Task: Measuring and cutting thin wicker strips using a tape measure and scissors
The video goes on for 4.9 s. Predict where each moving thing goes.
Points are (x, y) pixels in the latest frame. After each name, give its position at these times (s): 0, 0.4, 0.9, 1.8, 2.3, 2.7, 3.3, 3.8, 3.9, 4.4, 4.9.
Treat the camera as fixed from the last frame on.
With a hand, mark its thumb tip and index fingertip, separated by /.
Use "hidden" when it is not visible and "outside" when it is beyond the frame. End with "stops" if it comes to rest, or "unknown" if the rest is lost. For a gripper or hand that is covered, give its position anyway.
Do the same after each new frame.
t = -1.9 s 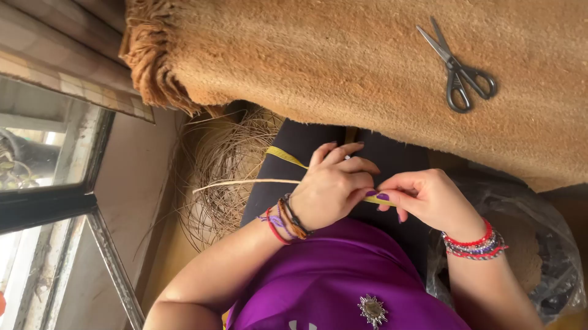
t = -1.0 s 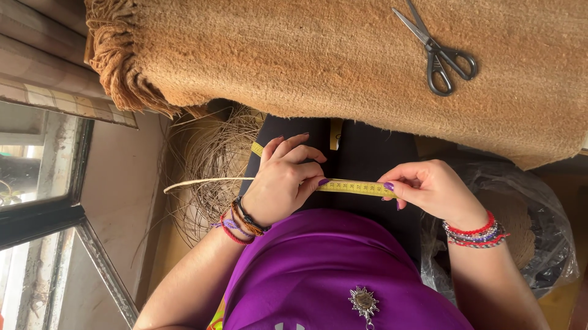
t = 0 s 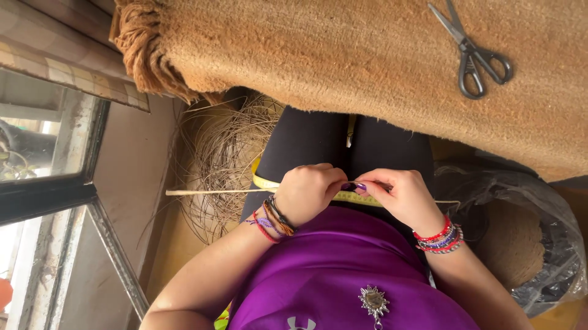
black-handled scissors: (470, 51) (465, 52) (462, 55) (392, 156) (395, 158) (436, 93) (438, 64) stops
thin wicker strips: (349, 185) (365, 157) (375, 125) (378, 135) (374, 142) (335, 147) (377, 128) (379, 162) (380, 166) (352, 125) (324, 172)
left hand: (339, 185)/(342, 183) (357, 159)/(357, 162) (365, 132)/(365, 133) (370, 140)/(379, 149) (368, 144)/(357, 165) (354, 123)/(354, 143) (375, 137)/(379, 139) (384, 147)/(397, 142) (384, 150)/(391, 142) (224, 69)/(228, 62) (402, 188)/(399, 188)
right hand: (365, 184)/(356, 181) (468, 95)/(491, 61) (469, 92)/(470, 58) (374, 186)/(371, 164) (377, 191)/(383, 193) (413, 132)/(423, 107) (409, 142)/(387, 142) (376, 179)/(357, 188) (377, 181)/(354, 191) (458, 177)/(442, 182) (428, 185)/(420, 183)

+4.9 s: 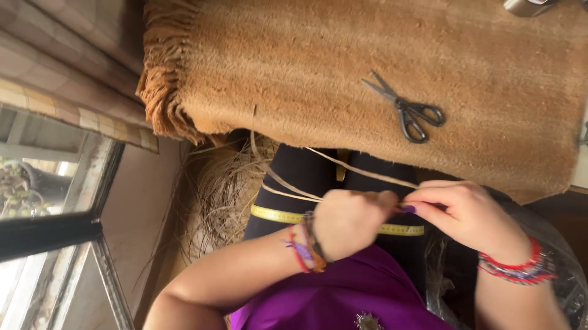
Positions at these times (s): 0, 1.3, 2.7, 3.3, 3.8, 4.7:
thin wicker strips: (317, 199) (305, 207) (359, 190) (305, 186) (359, 187) (376, 194)
left hand: (386, 210)/(384, 210) (395, 209)/(383, 195) (332, 197)/(335, 194) (373, 224)/(380, 166) (322, 188)/(319, 187) (365, 194)/(353, 203)
right hand: (410, 208)/(404, 207) (393, 202)/(391, 202) (421, 200)/(413, 198) (386, 205)/(384, 206) (429, 202)/(421, 202) (398, 195)/(394, 201)

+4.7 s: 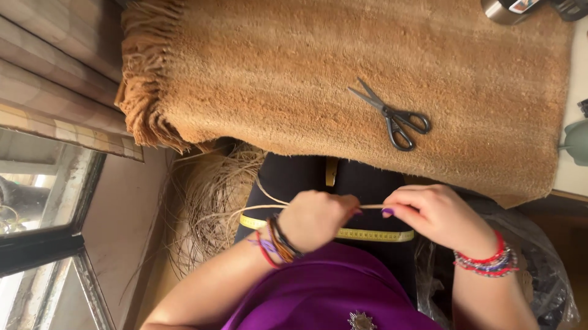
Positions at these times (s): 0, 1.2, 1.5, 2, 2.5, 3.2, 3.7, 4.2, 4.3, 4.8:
black-handled scissors: (391, 115) (391, 115) (391, 115) (393, 128) (379, 210) (385, 183) (394, 126) stops
thin wicker strips: (367, 206) (341, 185) (294, 185) (325, 169) (338, 180) (346, 182) (353, 167) (356, 162) (356, 162) (360, 166)
left hand: (356, 206)/(345, 216) (305, 188)/(300, 189) (360, 201)/(358, 185) (318, 175)/(320, 177) (333, 183)/(337, 199) (343, 190)/(352, 203) (356, 173)/(367, 183) (354, 156)/(369, 151) (356, 158)/(371, 152) (362, 160)/(376, 157)
right hand: (389, 207)/(386, 213) (404, 193)/(403, 200) (371, 194)/(375, 199) (401, 149)/(404, 126) (370, 235)/(358, 214) (378, 210)/(375, 198) (370, 172)/(365, 170) (360, 176)/(347, 188) (359, 177)/(348, 190) (362, 178)/(348, 164)

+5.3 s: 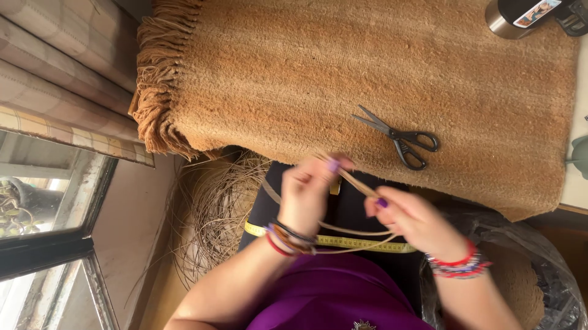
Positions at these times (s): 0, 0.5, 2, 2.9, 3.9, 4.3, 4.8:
thin wicker strips: (358, 185) (356, 207) (302, 218) (362, 176) (296, 206) (330, 188) (333, 190)
left hand: (339, 160)/(351, 167) (278, 168)/(281, 123) (382, 216)/(378, 213) (272, 178)/(276, 173) (372, 215)/(367, 210) (297, 203)/(298, 170) (290, 190)/(293, 186)
right hand: (378, 200)/(370, 218) (416, 215)/(417, 219) (399, 216)/(408, 220) (487, 204)/(486, 211) (390, 211)/(389, 212) (416, 207)/(412, 204) (426, 213)/(424, 215)

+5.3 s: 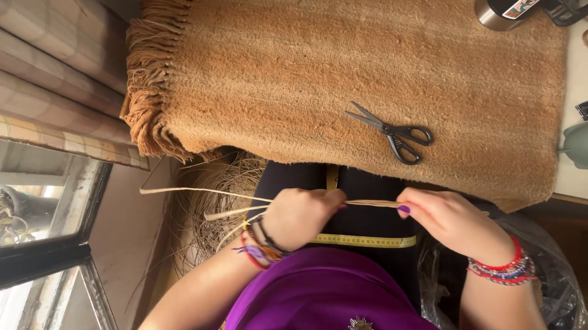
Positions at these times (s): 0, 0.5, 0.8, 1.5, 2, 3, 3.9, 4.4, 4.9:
black-handled scissors: (392, 133) (392, 133) (392, 134) (386, 218) (378, 216) (394, 128) stops
thin wicker strips: (358, 203) (294, 202) (280, 213) (272, 211) (283, 213) (343, 163) (370, 184) (364, 191) (358, 201)
left hand: (338, 208)/(337, 202) (367, 219)/(369, 186) (347, 192)/(345, 196) (340, 188)/(340, 199) (361, 210)/(358, 234) (345, 157)/(363, 155) (335, 153)/(317, 105) (331, 193)/(337, 187) (332, 210)/(327, 168)
right hand: (404, 208)/(403, 213) (379, 207)/(363, 196) (405, 154)/(407, 125) (387, 249)/(367, 224) (373, 242)/(371, 241) (354, 190)/(349, 213) (375, 189)/(377, 210) (386, 198)/(384, 197) (409, 211)/(410, 216)

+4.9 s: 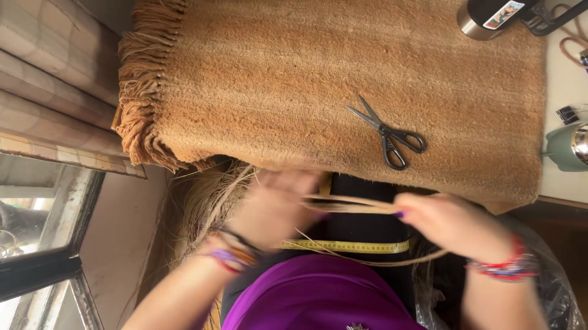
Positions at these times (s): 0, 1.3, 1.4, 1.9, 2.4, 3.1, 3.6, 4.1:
thin wicker strips: (354, 204) (351, 189) (362, 204) (346, 180) (343, 179) (338, 181) (361, 202) (268, 204)
left hand: (328, 214)/(322, 172) (276, 192)/(291, 175) (350, 227)/(351, 170) (273, 181)/(258, 181) (278, 182)/(279, 179) (259, 188)/(273, 174) (347, 212)/(354, 192) (346, 226)/(349, 171)
right hand: (403, 213)/(404, 218) (441, 208)/(438, 206) (401, 211)/(400, 212) (442, 205)/(452, 216) (460, 206)/(462, 210) (454, 205)/(449, 210) (394, 208)/(389, 207) (372, 207)/(355, 196)

